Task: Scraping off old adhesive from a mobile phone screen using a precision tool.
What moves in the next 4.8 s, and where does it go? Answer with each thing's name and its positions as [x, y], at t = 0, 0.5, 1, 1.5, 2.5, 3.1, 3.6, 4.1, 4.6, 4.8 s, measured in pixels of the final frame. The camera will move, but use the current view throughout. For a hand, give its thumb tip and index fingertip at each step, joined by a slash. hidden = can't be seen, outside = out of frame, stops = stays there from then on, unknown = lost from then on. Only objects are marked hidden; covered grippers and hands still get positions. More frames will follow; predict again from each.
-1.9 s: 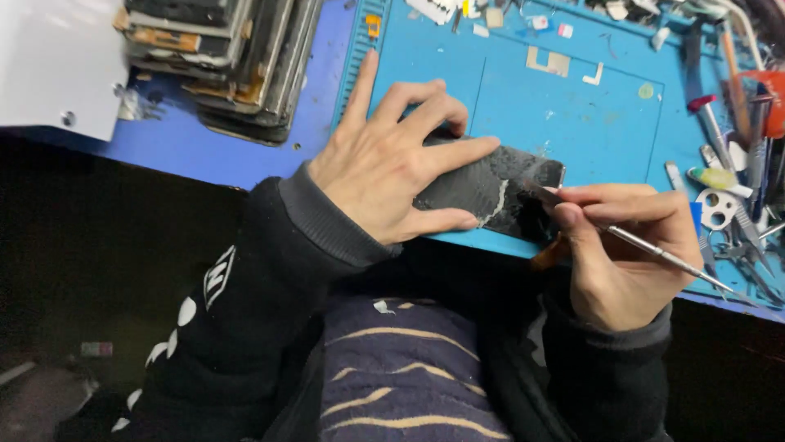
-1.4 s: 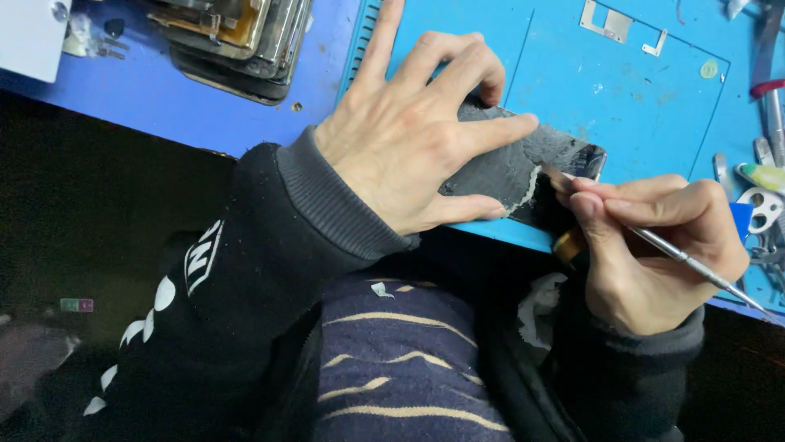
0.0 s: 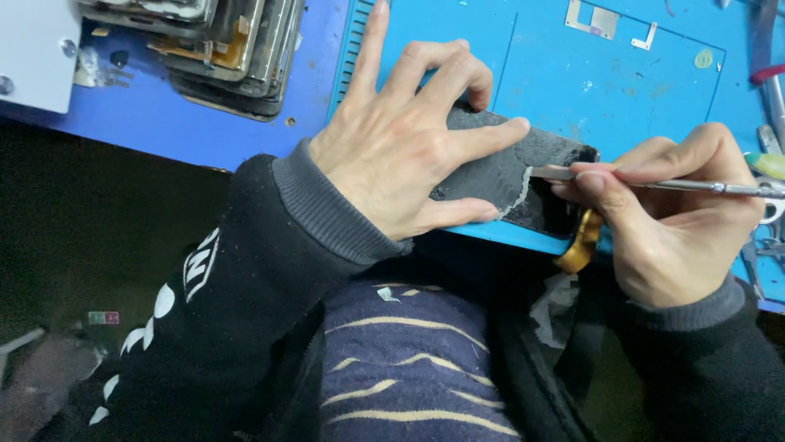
silver precision scraper knife: [669, 183] [669, 192] [672, 197] [686, 194] [698, 190] [686, 192] [672, 198] [692, 205] [679, 209] [680, 205]
left hand: [490, 218]/[513, 127] [485, 222]/[511, 127] [489, 219]/[511, 126] [490, 221]/[520, 127] [489, 234]/[526, 137] [483, 226]/[513, 131] [486, 228]/[521, 136] stops
right hand: [593, 168]/[643, 168] [595, 172]/[648, 196] [588, 170]/[636, 190] [596, 173]/[648, 188] [611, 186]/[652, 176] [607, 183]/[647, 175] [607, 176]/[655, 180] [603, 187]/[641, 198] [589, 186]/[636, 199] [606, 184]/[652, 193]

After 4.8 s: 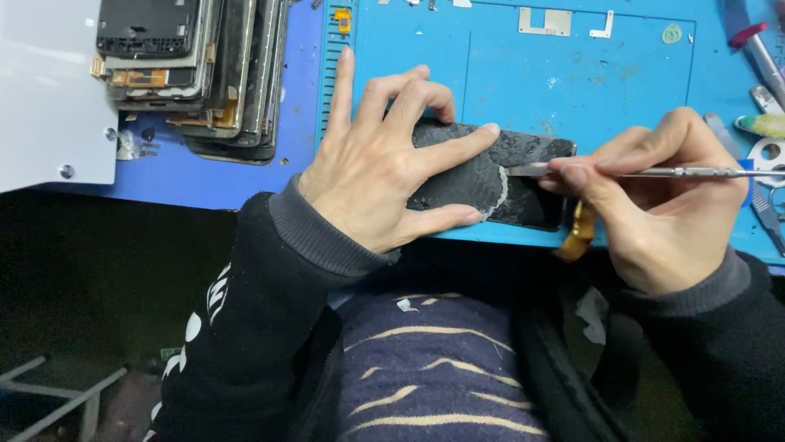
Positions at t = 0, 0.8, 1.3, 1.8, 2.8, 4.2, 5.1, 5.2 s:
silver precision scraper knife: [654, 172] [648, 173] [644, 183] [652, 182] [676, 183] [662, 194] [656, 200] [654, 201]
right hand: [580, 162]/[624, 165] [568, 164]/[610, 167] [565, 172]/[608, 178] [572, 173]/[618, 189] [578, 172]/[623, 182] [576, 179]/[620, 191] [558, 181]/[609, 195] [554, 183]/[607, 196]

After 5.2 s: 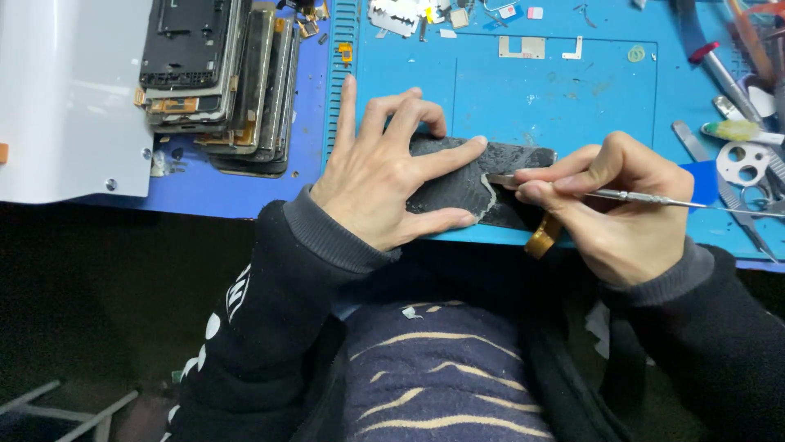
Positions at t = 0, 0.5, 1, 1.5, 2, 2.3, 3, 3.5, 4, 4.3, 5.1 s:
silver precision scraper knife: [628, 196] [636, 189] [643, 184] [652, 199] [644, 173] [634, 167] [609, 194] [626, 186] [607, 192] stops
left hand: [468, 226]/[479, 145] [470, 227]/[478, 145] [468, 227]/[475, 146] [473, 241]/[489, 157] [471, 231]/[487, 144] [471, 229]/[477, 151] [470, 228]/[476, 150] [469, 229]/[475, 151] [469, 228]/[470, 151] stops
right hand: [539, 186]/[586, 195] [558, 176]/[600, 193] [552, 171]/[591, 182] [576, 196]/[603, 186] [571, 184]/[587, 173] [563, 172]/[589, 176] [535, 183]/[573, 192] [564, 174]/[614, 183] [544, 178]/[583, 194] [544, 179]/[582, 185] [550, 178]/[589, 185]

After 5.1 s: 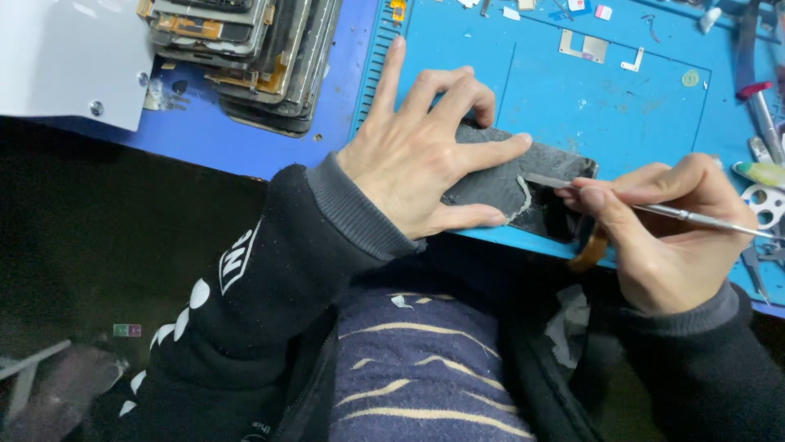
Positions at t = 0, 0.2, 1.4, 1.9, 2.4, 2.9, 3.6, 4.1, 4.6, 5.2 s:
silver precision scraper knife: [661, 210] [657, 210] [655, 212] [661, 214] [660, 217] [662, 216] [654, 220] [667, 221] [675, 218] [662, 218]
left hand: [500, 225]/[518, 142] [501, 225]/[519, 138] [503, 222]/[521, 140] [500, 223]/[521, 139] [504, 223]/[526, 138] [499, 225]/[524, 139] [505, 228]/[538, 131] [506, 225]/[525, 119] [501, 224]/[517, 130] [502, 221]/[515, 131]
right hand: [601, 182]/[643, 196] [593, 184]/[628, 198] [586, 188]/[625, 211] [601, 187]/[650, 200] [592, 189]/[626, 207] [588, 188]/[629, 204] [581, 199]/[596, 202] [594, 194]/[617, 201] [594, 191]/[630, 211] [598, 184]/[642, 203]

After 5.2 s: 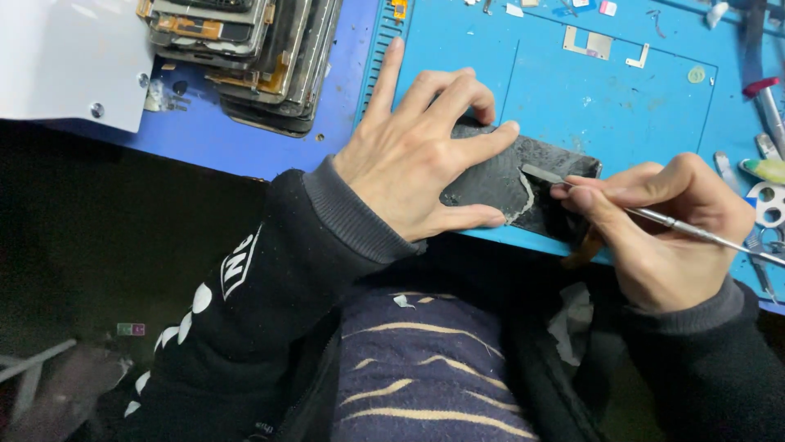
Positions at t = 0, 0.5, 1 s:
right hand: [593, 183]/[637, 203] [575, 184]/[617, 208] [574, 189]/[613, 216]

